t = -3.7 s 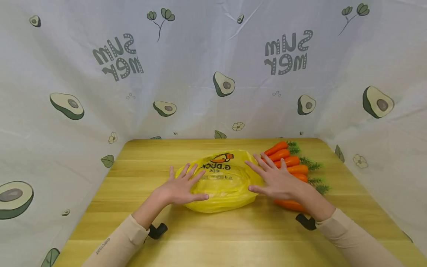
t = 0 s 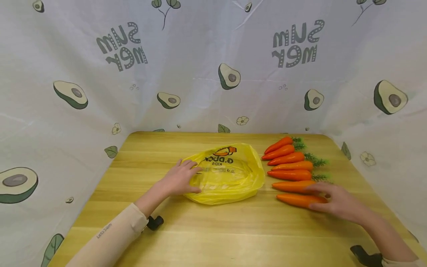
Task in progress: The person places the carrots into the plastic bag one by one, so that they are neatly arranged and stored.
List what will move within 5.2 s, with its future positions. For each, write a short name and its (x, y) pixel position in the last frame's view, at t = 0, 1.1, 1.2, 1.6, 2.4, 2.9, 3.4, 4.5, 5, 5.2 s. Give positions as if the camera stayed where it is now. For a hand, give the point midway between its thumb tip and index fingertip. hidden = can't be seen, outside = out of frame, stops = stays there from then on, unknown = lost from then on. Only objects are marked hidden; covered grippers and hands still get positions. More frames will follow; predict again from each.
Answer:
orange carrot: (302, 201) (301, 201) (301, 201) (301, 200) (300, 202) (300, 204) (299, 201) (276, 182) (262, 175) (256, 172)
right hand: (314, 199) (314, 203) (315, 203) (315, 201) (314, 206) (314, 207) (312, 203) (287, 184) (273, 178) (268, 175)

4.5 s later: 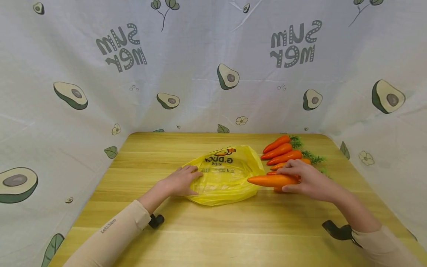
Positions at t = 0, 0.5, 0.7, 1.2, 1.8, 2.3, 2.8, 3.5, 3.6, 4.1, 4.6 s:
orange carrot: (275, 181) (261, 174) (254, 171) (241, 167) (229, 163) (215, 161) (219, 162) (223, 160) stops
right hand: (286, 183) (272, 177) (267, 175) (254, 170) (241, 165) (227, 164) (231, 164) (236, 160) stops

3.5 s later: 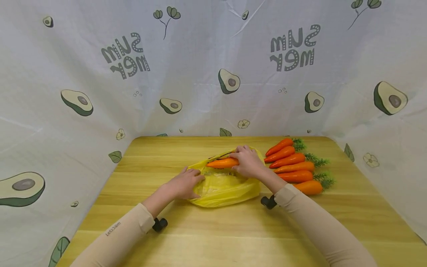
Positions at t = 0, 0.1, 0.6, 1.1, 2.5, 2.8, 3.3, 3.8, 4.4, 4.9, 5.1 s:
right hand: (238, 163) (238, 163) (239, 162) (238, 162) (240, 164) (246, 164) (259, 166) (276, 168) (298, 172) (310, 176) (313, 178)

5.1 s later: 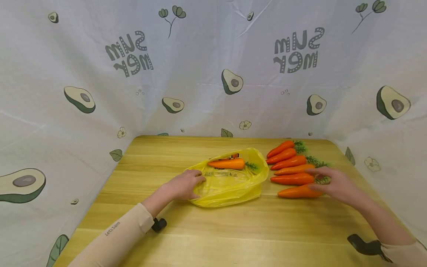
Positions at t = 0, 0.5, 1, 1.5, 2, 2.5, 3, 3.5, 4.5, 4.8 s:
orange carrot: (302, 192) (302, 192) (302, 192) (302, 191) (302, 190) (302, 190) (302, 190) (302, 192) (299, 184) (298, 181)
right hand: (315, 180) (320, 184) (321, 186) (322, 189) (322, 192) (322, 192) (322, 193) (322, 194) (319, 187) (317, 183)

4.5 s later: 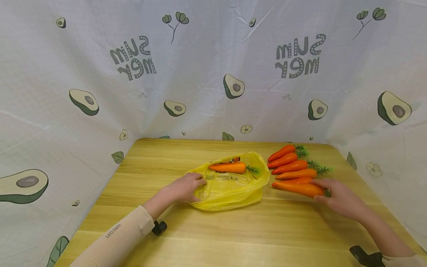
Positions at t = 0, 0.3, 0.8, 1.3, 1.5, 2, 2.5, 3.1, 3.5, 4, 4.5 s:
orange carrot: (300, 188) (300, 185) (297, 178) (290, 173) (286, 170) (273, 166) (262, 165) (246, 163) (239, 162) (229, 166) (223, 169)
right hand: (320, 192) (318, 188) (315, 182) (309, 175) (305, 172) (292, 169) (280, 167) (265, 164) (257, 163) (245, 165) (238, 169)

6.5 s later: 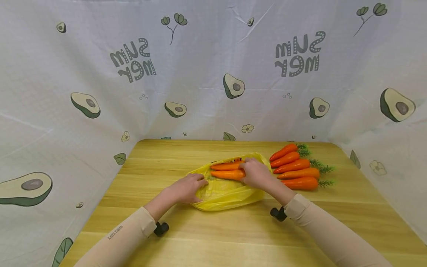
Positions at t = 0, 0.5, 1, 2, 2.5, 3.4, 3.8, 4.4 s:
right hand: (248, 176) (248, 177) (246, 176) (246, 176) (249, 173) (280, 172) (293, 173) (304, 177)

